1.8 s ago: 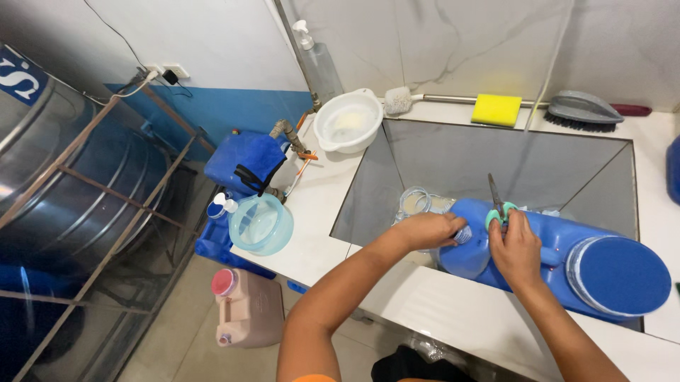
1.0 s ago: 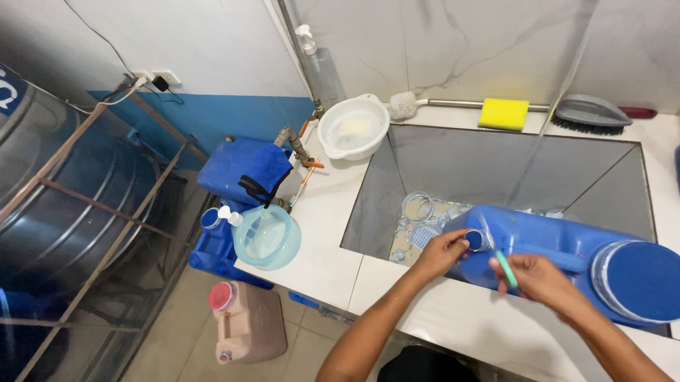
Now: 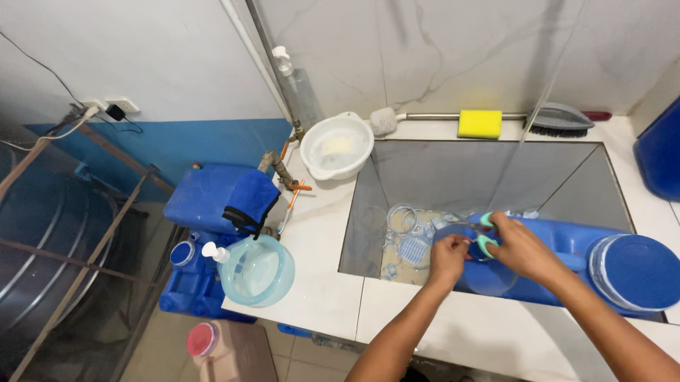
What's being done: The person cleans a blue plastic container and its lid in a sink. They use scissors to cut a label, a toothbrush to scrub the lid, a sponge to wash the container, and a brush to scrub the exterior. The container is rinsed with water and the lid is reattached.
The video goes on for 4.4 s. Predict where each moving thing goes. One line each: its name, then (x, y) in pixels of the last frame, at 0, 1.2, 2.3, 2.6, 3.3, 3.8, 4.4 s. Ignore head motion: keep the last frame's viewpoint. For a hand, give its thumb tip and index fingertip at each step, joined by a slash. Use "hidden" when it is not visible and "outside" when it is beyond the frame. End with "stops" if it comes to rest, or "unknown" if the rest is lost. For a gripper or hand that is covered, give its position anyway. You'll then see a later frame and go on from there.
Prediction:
blue plastic water container: (552, 260) (493, 249) (454, 252) (450, 250) (447, 250) stops
round blue lid: (640, 273) (558, 250) (461, 245) (462, 245) (459, 243) (447, 233) (526, 220)
green-handled scissors: (478, 230) (621, 232) (508, 189) (462, 208) (456, 196) (494, 254) (594, 261)
blue and white seal label: (597, 271) (554, 282) (485, 240) (478, 269) (469, 266) (437, 217) (519, 215)
left hand: (467, 240)/(470, 241) (529, 232)/(523, 212) (456, 228)/(440, 225) (454, 253)/(432, 255) (451, 229)/(416, 236) (446, 234)/(433, 224) (523, 237)/(515, 221)
right hand: (485, 240)/(491, 221) (599, 238)/(597, 238) (502, 179)/(492, 179) (456, 207)/(450, 212) (448, 197)/(443, 200) (499, 247)/(495, 274) (592, 256)/(577, 291)

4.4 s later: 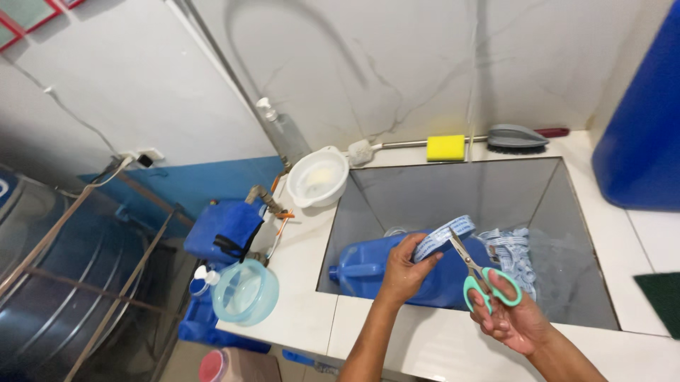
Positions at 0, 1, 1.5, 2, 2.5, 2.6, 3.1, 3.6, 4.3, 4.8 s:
round blue lid: (443, 240) (481, 248) (413, 196) (319, 218) (253, 235) (256, 236) (300, 263) (285, 269) (323, 246) (340, 248)
green-handled scissors: (478, 274) (492, 219) (548, 192) (401, 223) (308, 273) stops
orange and white toothbrush: hidden hidden hidden hidden hidden hidden (258, 228) (260, 209) (292, 209) (325, 212)
blue and white seal label: (442, 236) (475, 244) (468, 245) hidden hidden hidden hidden hidden hidden hidden
left hand: (439, 255)/(433, 241) (480, 262)/(476, 246) (411, 226)/(397, 216) (325, 237)/(314, 231) (261, 244)/(247, 234) (265, 246)/(250, 235) (297, 266)/(291, 255) (278, 271)/(280, 257) (312, 253)/(323, 236) (319, 253)/(335, 232)
right hand: (494, 270)/(482, 302) (506, 232)/(509, 218) (565, 208)/(571, 200) (389, 225)/(397, 209) (309, 235)/(312, 238) (311, 215)/(316, 217) (292, 234)/(286, 232) (302, 218)/(292, 212) (337, 218)/(331, 214) (372, 221)/(365, 215)

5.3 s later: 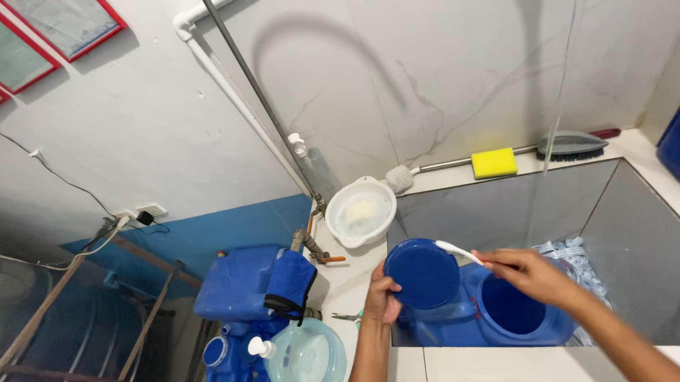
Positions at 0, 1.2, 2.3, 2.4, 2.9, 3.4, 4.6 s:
round blue lid: (422, 274) (428, 239) (410, 254) (393, 255) (355, 273) (328, 276) (444, 254)
green-handled scissors: (352, 317) (352, 317) (352, 317) (352, 317) hidden hidden (487, 258)
orange and white toothbrush: (467, 255) (470, 274) (421, 285) (427, 289) (399, 267) (361, 282) (361, 282)
left hand: (394, 286)/(404, 252) (411, 251)/(411, 235) (359, 265)/(393, 240) (357, 263)/(379, 244) (345, 298)/(340, 267) (317, 293)/(316, 271) (422, 272)/(427, 241)
right hand: (489, 262)/(474, 249) (480, 299)/(478, 274) (451, 309)/(437, 285) (453, 308)/(441, 285) (412, 273)/(407, 262) (357, 326)/(346, 317) (509, 285)/(498, 266)

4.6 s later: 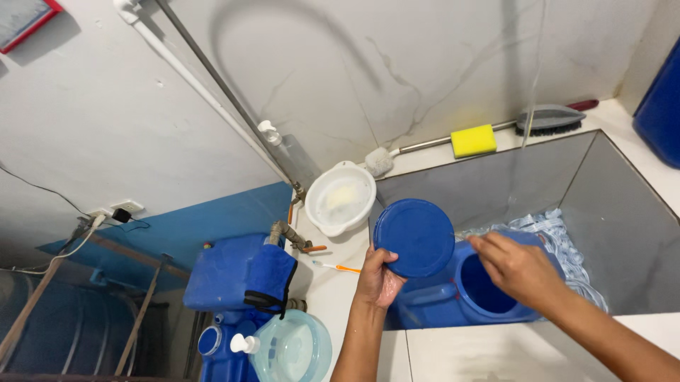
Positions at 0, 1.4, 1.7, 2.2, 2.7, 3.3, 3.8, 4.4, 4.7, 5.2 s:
round blue lid: (414, 238) (429, 217) (421, 216) (394, 236) (369, 252) (363, 248) (367, 244) (362, 249) (324, 256) (336, 276)
green-handled scissors: (463, 236) (483, 258) (467, 251) (426, 270) (404, 248) (401, 265) (406, 254) (379, 286) (370, 297) (356, 312)
left hand: (392, 258)/(398, 225) (416, 247)/(428, 214) (417, 253)/(431, 226) (399, 273)/(402, 252) (347, 275)/(353, 244) (342, 275)/(349, 242) (345, 272)/(353, 242) (353, 286)/(382, 268) (326, 286)/(345, 268) (303, 286)/(319, 269)
right hand: (480, 264)/(468, 245) (488, 274)/(479, 255) (475, 279)/(468, 263) (420, 253)/(421, 238) (413, 270)/(400, 251) (418, 287)/(406, 269) (418, 282)/(406, 263) (392, 303)/(386, 286) (375, 300)/(366, 283) (349, 206)/(338, 190)

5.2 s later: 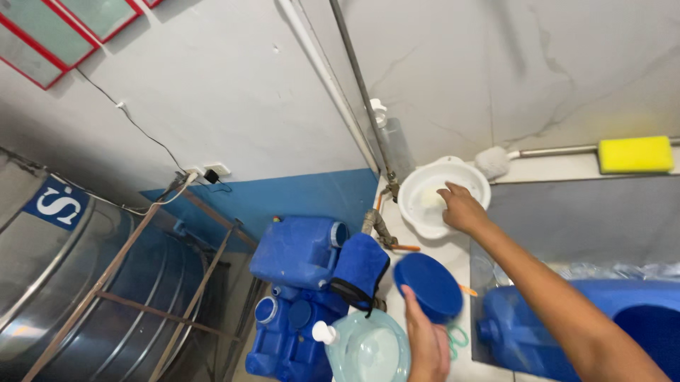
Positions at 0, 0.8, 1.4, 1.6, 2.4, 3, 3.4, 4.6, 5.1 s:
blue plastic water container: (584, 329) (584, 329) (584, 329) (584, 329) (599, 335) outside (623, 299) (563, 299) (566, 299)
round blue lid: (428, 288) (536, 261) (536, 273) (502, 261) (423, 296) stops
small white sponge: (433, 197) (549, 238) (534, 231) (482, 262) (528, 222) outside (637, 251) (608, 241) (625, 241)
left hand: (401, 293)/(418, 277) (501, 246)/(542, 240) (497, 253)/(534, 249) (463, 254)/(488, 249) (582, 355)/(559, 333) outside (634, 253)/(600, 262) (511, 255)/(499, 273) (511, 257)/(498, 275)
right hand: (452, 211)/(441, 191) (551, 247)/(549, 236) (539, 241)/(541, 230) (488, 264)/(489, 251) (544, 225)/(534, 216) outside (654, 267)/(650, 254) (612, 241)/(601, 235) (617, 238)/(608, 245)

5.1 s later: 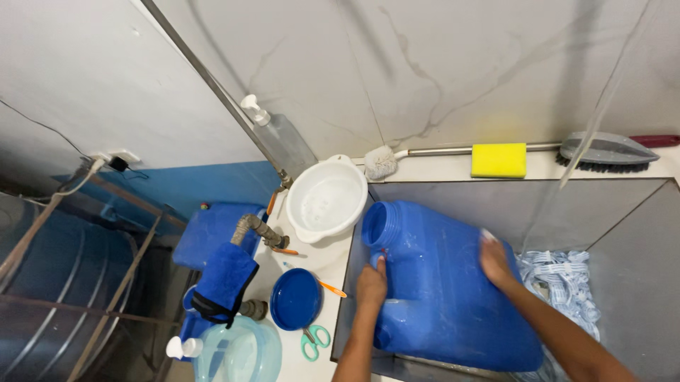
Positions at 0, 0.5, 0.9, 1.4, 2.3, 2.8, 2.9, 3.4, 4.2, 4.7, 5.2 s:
blue plastic water container: (446, 286) (444, 283) (443, 290) (444, 285) (489, 300) (466, 294) (470, 302) (463, 305) (479, 310) (501, 313) (492, 295)
small white sponge: (488, 237) (500, 247) (458, 217) (485, 255) (459, 204) (484, 238) (482, 227) (502, 238) (494, 215) (499, 217) hidden
left hand: (380, 257)/(374, 272) (378, 259)/(372, 275) (379, 266)/(372, 282) (378, 264)/(370, 278) (412, 269)/(406, 278) (429, 249)/(409, 229) (426, 252)/(411, 236) (406, 256)/(395, 245) (452, 261)/(434, 238) (473, 284)/(461, 252) (460, 241)/(443, 223)
right hand: (478, 235)/(476, 239) (488, 239)/(493, 234) (461, 216)/(456, 216) (473, 259)/(482, 247) (481, 201)/(465, 197) (448, 280)/(450, 267) (468, 243)/(470, 237) (497, 231)/(490, 228) (485, 218)/(481, 214) (511, 219)/(495, 226) (457, 272)/(453, 258)

